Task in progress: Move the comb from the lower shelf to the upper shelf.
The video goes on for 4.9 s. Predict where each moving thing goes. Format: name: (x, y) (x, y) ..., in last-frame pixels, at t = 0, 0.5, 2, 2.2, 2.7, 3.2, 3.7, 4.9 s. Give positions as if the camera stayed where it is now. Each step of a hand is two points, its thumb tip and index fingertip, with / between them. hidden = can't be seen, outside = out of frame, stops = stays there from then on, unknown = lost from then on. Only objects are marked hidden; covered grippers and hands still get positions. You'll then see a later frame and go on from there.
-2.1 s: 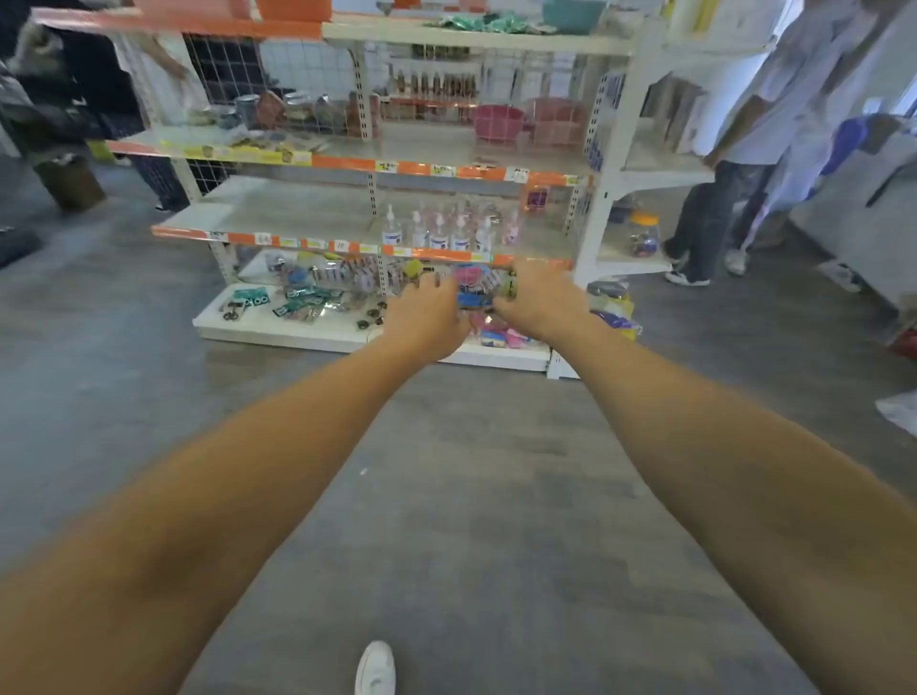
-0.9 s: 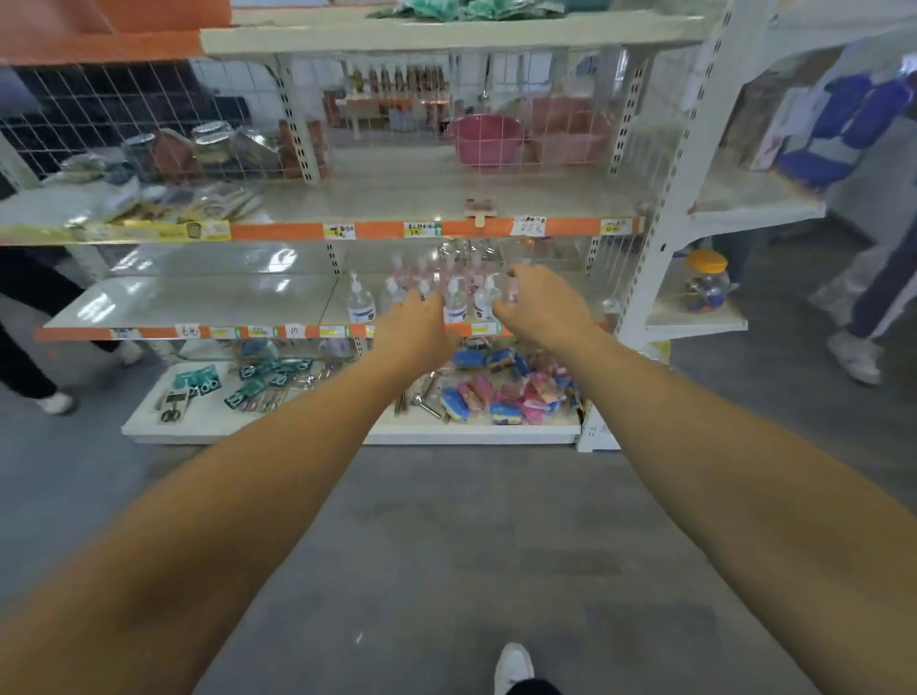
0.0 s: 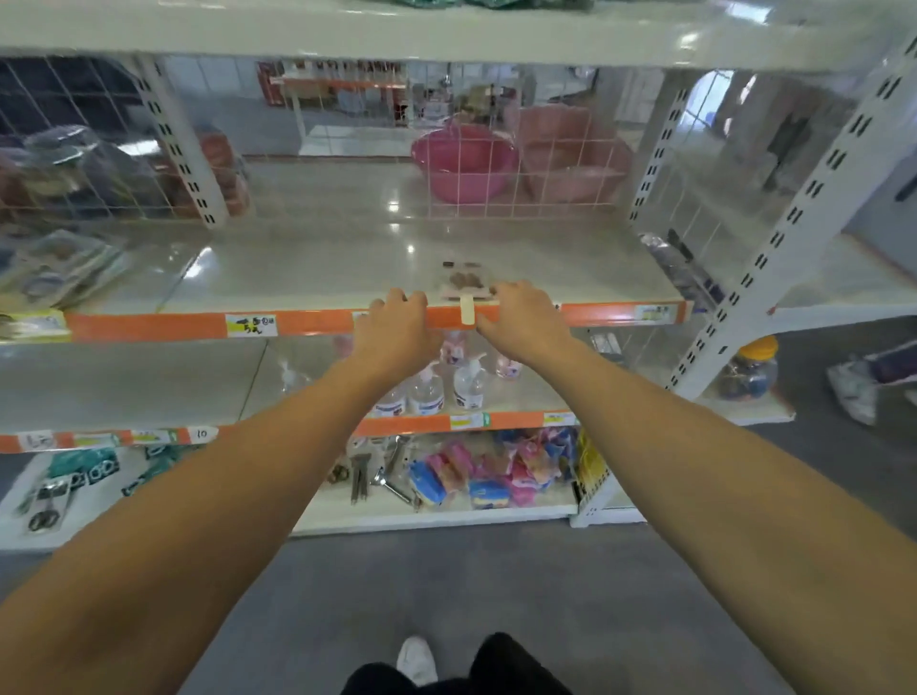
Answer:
cream square hand mirror in packet: (466, 281) (455, 274) outside outside outside outside outside outside
left hand: (435, 327)/(419, 305) (401, 291)/(385, 275) outside outside outside outside outside outside
right hand: (479, 317)/(491, 306) (435, 285)/(455, 281) outside/(12, 402) outside outside outside outside outside

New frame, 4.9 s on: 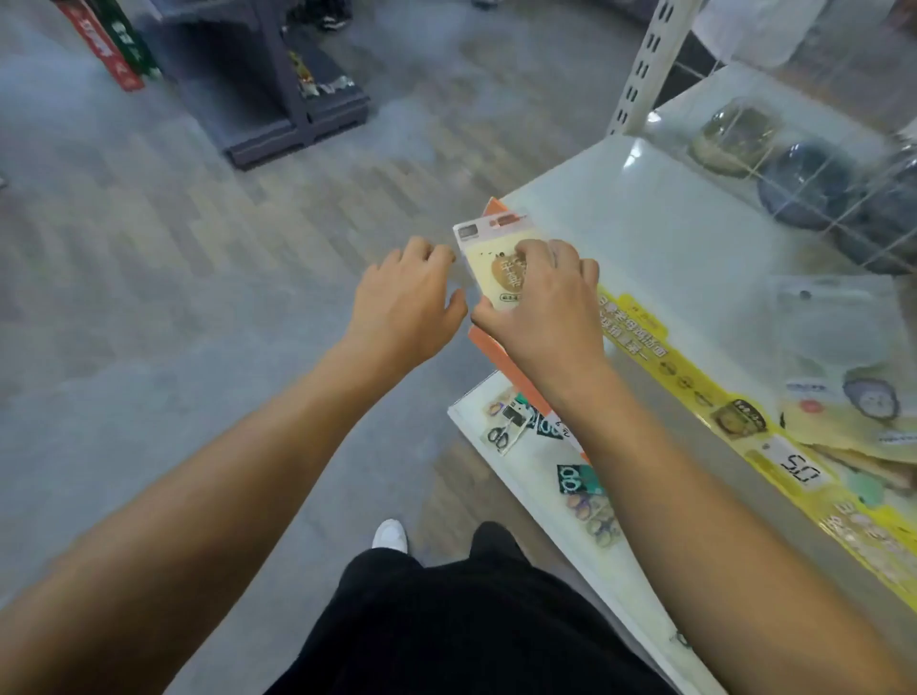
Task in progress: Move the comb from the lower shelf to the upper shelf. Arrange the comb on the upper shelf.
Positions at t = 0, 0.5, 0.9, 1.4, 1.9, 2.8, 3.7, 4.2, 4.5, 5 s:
cream square hand mirror in packet: (503, 262) (627, 277) (665, 260) (667, 210) (656, 222) (655, 230) stops
green oval mirror in yellow packet: (845, 365) (845, 365) (845, 365) (845, 365) (845, 365) (845, 365) (833, 344) (824, 346) (823, 346) (843, 330)
left hand: (456, 288)/(442, 259) (560, 268)/(563, 241) (608, 241)/(615, 208) (608, 209)/(612, 183) (596, 190)/(614, 175) (712, 278)/(736, 260) (797, 321)/(800, 292) (790, 310)/(798, 287) (779, 302)/(786, 283) (780, 295)/(794, 278)
right hand: (483, 294)/(519, 266) (582, 289)/(639, 277) (630, 270)/(686, 260) (630, 209)/(689, 213) (621, 214)/(663, 224) (721, 304)/(779, 301) (791, 344)/(877, 311) (775, 354)/(838, 333) (779, 356)/(839, 331) (809, 339)/(852, 335)

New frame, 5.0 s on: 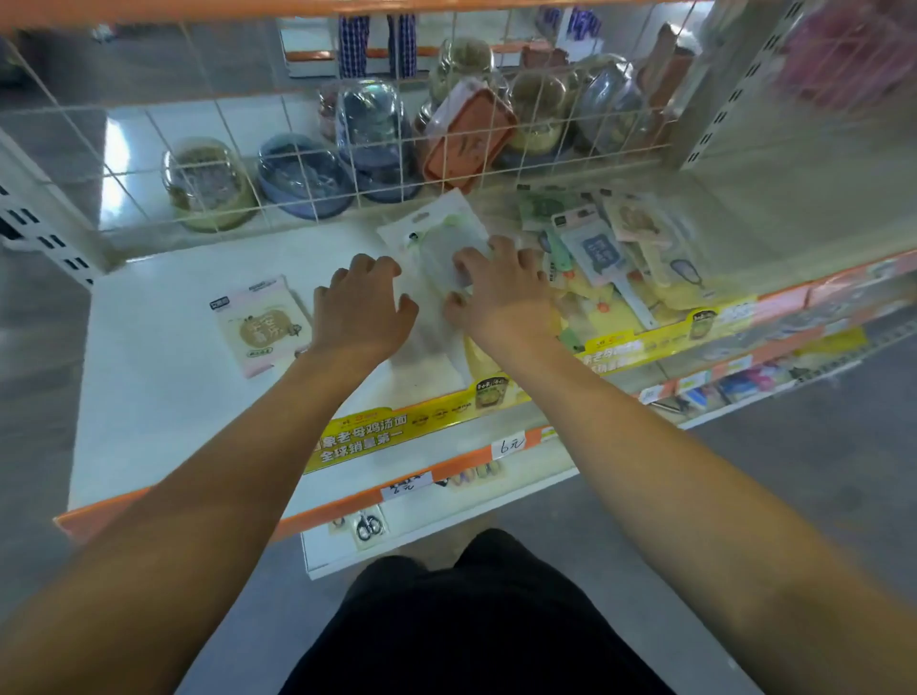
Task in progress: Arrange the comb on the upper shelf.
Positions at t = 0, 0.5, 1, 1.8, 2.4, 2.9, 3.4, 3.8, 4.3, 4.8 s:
green oval mirror in yellow packet: (458, 272) (570, 254) (723, 251) (780, 246) (762, 222) (749, 218) (752, 222) (762, 225) stops
left hand: (407, 294)/(396, 269) (528, 274)/(518, 248) (701, 260)/(686, 237) (755, 247)/(739, 226) (744, 219)/(728, 199) (759, 214)/(737, 198) (773, 220)/(750, 204) (742, 218)/(713, 202) (656, 258)/(629, 245) (612, 257)/(587, 235)
right hand: (454, 300)/(465, 270) (567, 274)/(584, 260) (731, 261)/(743, 247) (793, 249)/(804, 230) (776, 217)/(784, 199) (763, 214)/(764, 197) (770, 223)/(767, 212) (757, 203)/(755, 173) (673, 226)/(666, 196) (637, 228)/(641, 213)

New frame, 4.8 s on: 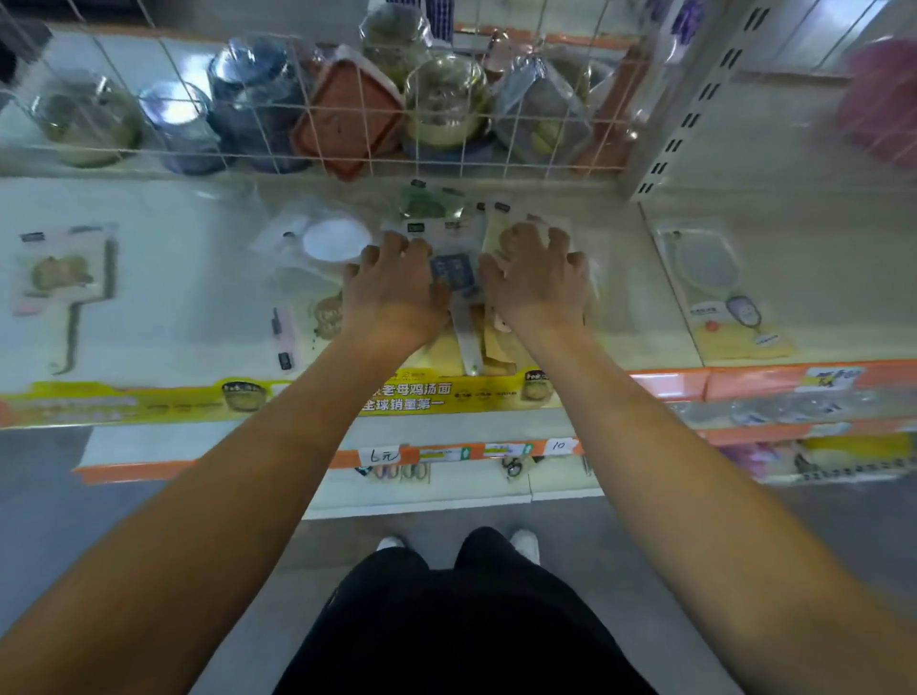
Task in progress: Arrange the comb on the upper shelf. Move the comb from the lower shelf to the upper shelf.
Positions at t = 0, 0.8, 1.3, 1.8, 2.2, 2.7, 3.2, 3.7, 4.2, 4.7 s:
cream square hand mirror in packet: (513, 241) (515, 236) (435, 212) (278, 235) (141, 244) (41, 272) outside outside stops
left hand: (438, 281)/(425, 251) (440, 266)/(424, 239) (391, 265)/(366, 236) (223, 304)/(189, 272) (45, 309)/(17, 281) outside outside outside outside (211, 296)/(208, 260)
right hand: (491, 255)/(515, 239) (485, 258)/(507, 243) (417, 251)/(436, 217) (251, 285)/(268, 250) (88, 295)/(119, 255) outside/(9, 282) outside outside (59, 287)/(78, 253) (282, 298)/(306, 264)

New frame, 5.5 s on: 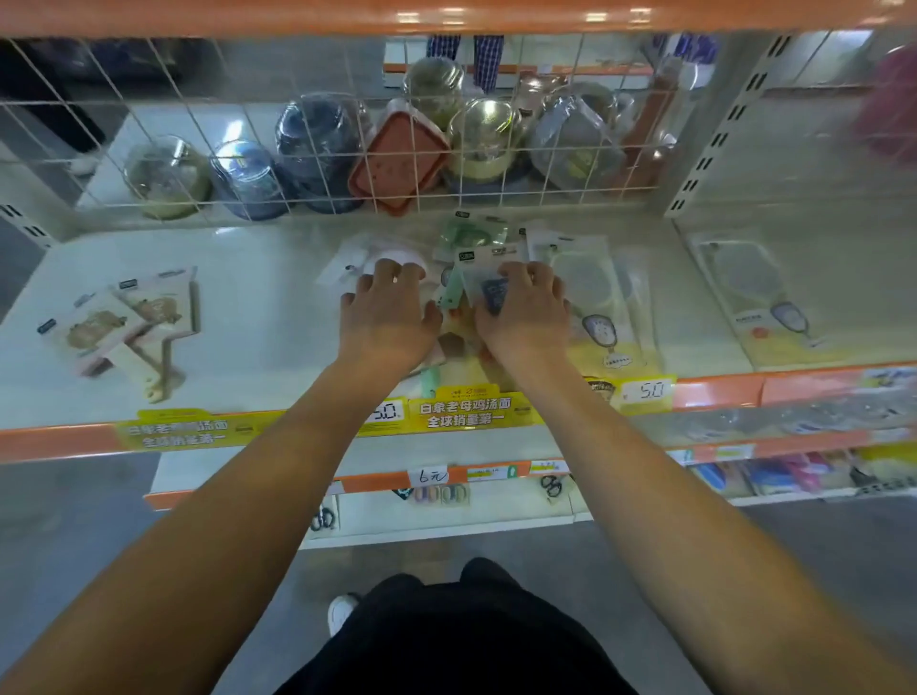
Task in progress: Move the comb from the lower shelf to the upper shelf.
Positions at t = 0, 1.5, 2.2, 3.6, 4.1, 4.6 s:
blue square hand mirror in packet: (494, 287) (450, 342) (174, 347) (28, 372) stops
left hand: (430, 301)/(419, 273) (396, 381)/(379, 344) (93, 416)/(57, 387) outside (83, 369)/(90, 334) (313, 376)/(322, 341)
right hand: (480, 293)/(502, 269) (434, 392)/(452, 329) (152, 396)/(157, 328) (6, 390)/(11, 357) (110, 361)/(115, 341) (359, 375)/(361, 356)

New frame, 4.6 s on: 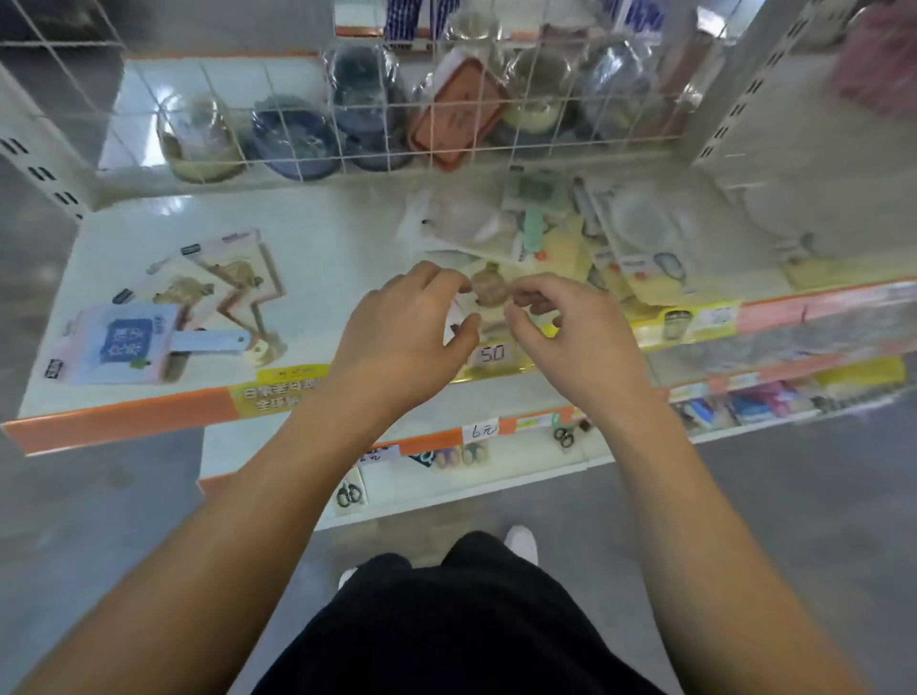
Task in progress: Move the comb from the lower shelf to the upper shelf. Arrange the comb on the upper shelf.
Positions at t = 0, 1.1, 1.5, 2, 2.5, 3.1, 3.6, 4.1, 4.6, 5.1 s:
second green oval mirror in yellow packet: (652, 241) (652, 241) (652, 241) (646, 228) (660, 231) (723, 213) (835, 201) (860, 218) (865, 220) (904, 218)
left hand: (475, 310)/(468, 279) (653, 275)/(639, 261) (616, 271)/(599, 249) (618, 252)/(599, 231) (643, 244)/(618, 230) (676, 226)/(661, 204) (785, 210)/(765, 185) (835, 216)/(810, 196) (830, 226)/(802, 207) (805, 243)/(768, 224)
right hand: (511, 307)/(506, 291) (690, 269)/(686, 261) (637, 239)/(657, 216) (623, 255)/(638, 231) (642, 258)/(648, 231) (712, 232)/(712, 202) (813, 214)/(813, 187) (839, 220)/(838, 200) (836, 230)/(831, 217) (828, 218)/(811, 192)

